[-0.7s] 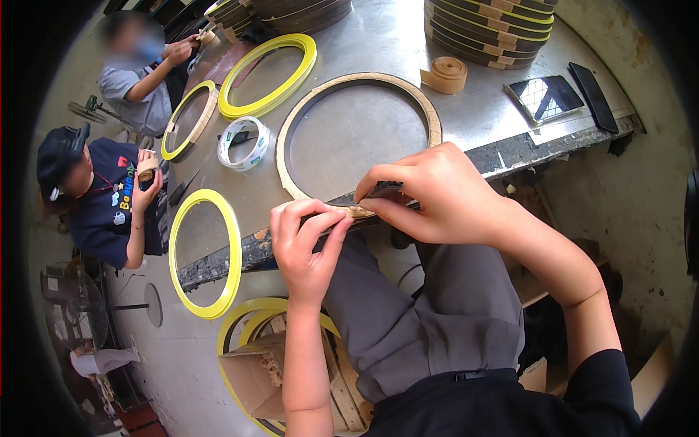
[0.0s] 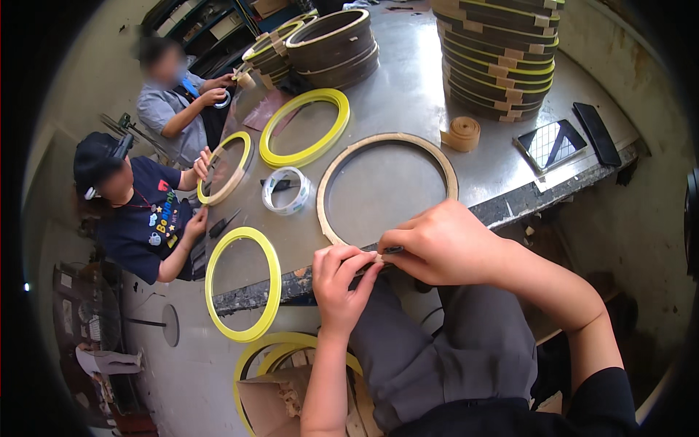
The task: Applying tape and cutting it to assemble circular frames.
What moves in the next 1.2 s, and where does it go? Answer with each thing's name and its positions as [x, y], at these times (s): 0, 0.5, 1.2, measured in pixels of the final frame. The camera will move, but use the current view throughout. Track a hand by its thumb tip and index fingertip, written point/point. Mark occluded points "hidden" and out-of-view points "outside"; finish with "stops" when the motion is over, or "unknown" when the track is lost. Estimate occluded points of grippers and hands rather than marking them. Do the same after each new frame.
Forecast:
black snips: [391, 250] [491, 147] hidden
left hand: [377, 264]/[371, 256] [385, 267]/[383, 251] [369, 240]/[354, 226]
right hand: [396, 261]/[404, 251] [492, 161]/[507, 164] [363, 103]/[386, 96]

